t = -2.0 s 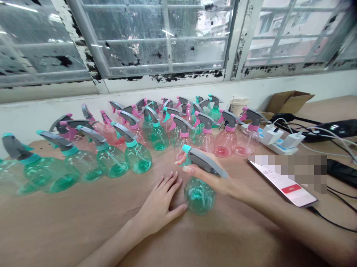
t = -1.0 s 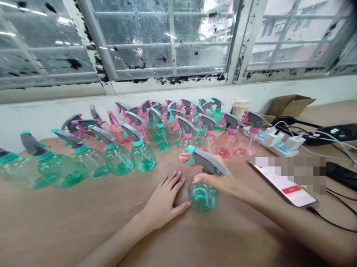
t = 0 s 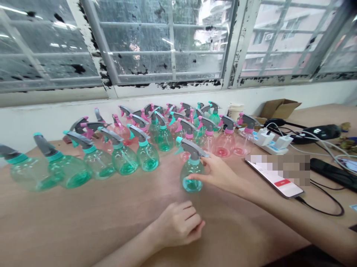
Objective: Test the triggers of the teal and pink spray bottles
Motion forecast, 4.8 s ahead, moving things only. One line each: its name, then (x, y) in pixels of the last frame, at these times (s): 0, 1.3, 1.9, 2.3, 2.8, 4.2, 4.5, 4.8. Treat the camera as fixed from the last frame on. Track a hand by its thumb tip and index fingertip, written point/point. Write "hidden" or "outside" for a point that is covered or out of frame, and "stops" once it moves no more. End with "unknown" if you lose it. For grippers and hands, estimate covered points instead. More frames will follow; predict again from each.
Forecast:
teal spray bottle: (192, 168) (169, 147) stops
pale pink spray bottle: (188, 139) (188, 139) (193, 152) (204, 183) (206, 188) (197, 171) (200, 173) (200, 173)
left hand: (200, 218)/(194, 228) (197, 215)/(197, 219) (195, 208)/(196, 211) (199, 201)/(189, 176) (205, 212)/(198, 181) (189, 196)/(184, 180) stops
right hand: (188, 179)/(194, 166) (192, 142)/(196, 141) (189, 153)/(197, 145) (204, 190)/(206, 173) (201, 185)/(195, 154) (188, 158)/(187, 157) (191, 158)/(191, 161) (190, 158)/(186, 152)

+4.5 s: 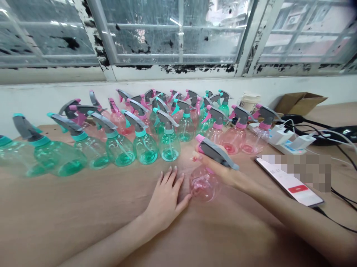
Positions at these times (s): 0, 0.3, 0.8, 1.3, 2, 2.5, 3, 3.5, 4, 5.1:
pale pink spray bottle: (205, 174) (205, 174) (205, 173) (207, 174) (207, 175) (207, 175) (207, 176) (205, 176) (207, 176) (206, 183)
right hand: (195, 154)/(194, 158) (193, 154)/(188, 147) (196, 157)/(187, 148) (194, 157)/(191, 158) (195, 157)/(195, 161) (195, 158)/(191, 150) (194, 159)/(195, 161) (196, 158)/(192, 154) (195, 156)/(194, 157) (211, 194)/(210, 163)

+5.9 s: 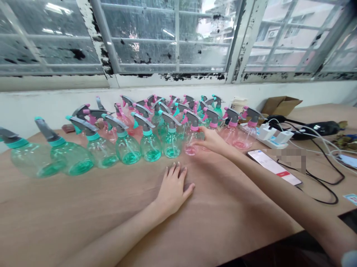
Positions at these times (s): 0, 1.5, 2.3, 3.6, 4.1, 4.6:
pale pink spray bottle: (213, 130) (224, 162) (230, 177) (199, 154) stops
right hand: (192, 143)/(194, 130) (222, 167)/(229, 154) (218, 160)/(206, 146) (189, 145)/(186, 133) (195, 141)/(200, 147) (193, 143)/(190, 138)

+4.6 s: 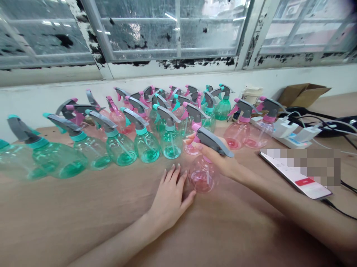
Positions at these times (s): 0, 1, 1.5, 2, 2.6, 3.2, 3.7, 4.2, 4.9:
right hand: (194, 147)/(190, 140) (194, 146)/(195, 148) (194, 146)/(193, 149) (196, 148)/(201, 153) (194, 149)/(189, 141) (195, 147)/(199, 153) (194, 147)/(188, 140) (194, 149)/(198, 153) (192, 160)/(190, 138)

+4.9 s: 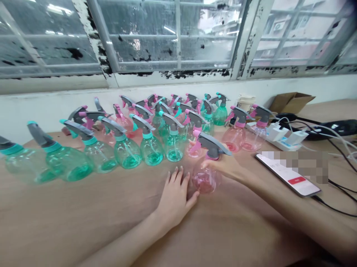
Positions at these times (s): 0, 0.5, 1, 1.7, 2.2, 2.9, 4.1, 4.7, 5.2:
pale pink spray bottle: (207, 169) (204, 171) (224, 150) (218, 133) stops
deeper pink spray bottle: (234, 133) (234, 133) (234, 133) (234, 133) (236, 132) (239, 182) (215, 170) (213, 166) (213, 165)
right hand: (196, 160)/(193, 141) (211, 176)/(212, 158) (229, 153)/(231, 143) (218, 135)/(222, 127) (231, 130)/(238, 125) (236, 193)/(247, 176) (203, 152)/(204, 157) (201, 153)/(195, 146) (201, 154)/(199, 155)

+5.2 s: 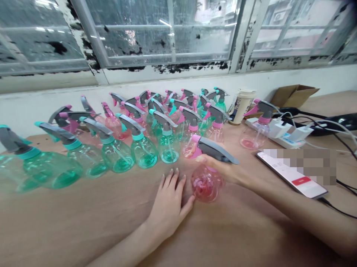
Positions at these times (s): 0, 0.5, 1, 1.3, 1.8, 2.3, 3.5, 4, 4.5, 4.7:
deeper pink spray bottle: (208, 174) (208, 175) (208, 175) (209, 176) (208, 176) (208, 175) (209, 176) (211, 177) (228, 171) (248, 151)
right hand: (194, 159)/(193, 159) (195, 158)/(188, 151) (195, 156)/(187, 149) (196, 157)/(195, 161) (194, 159)/(189, 153) (194, 159)/(191, 156) (196, 157)/(195, 159) (192, 171)/(191, 155) (232, 169)/(230, 158) (249, 147)/(251, 142)

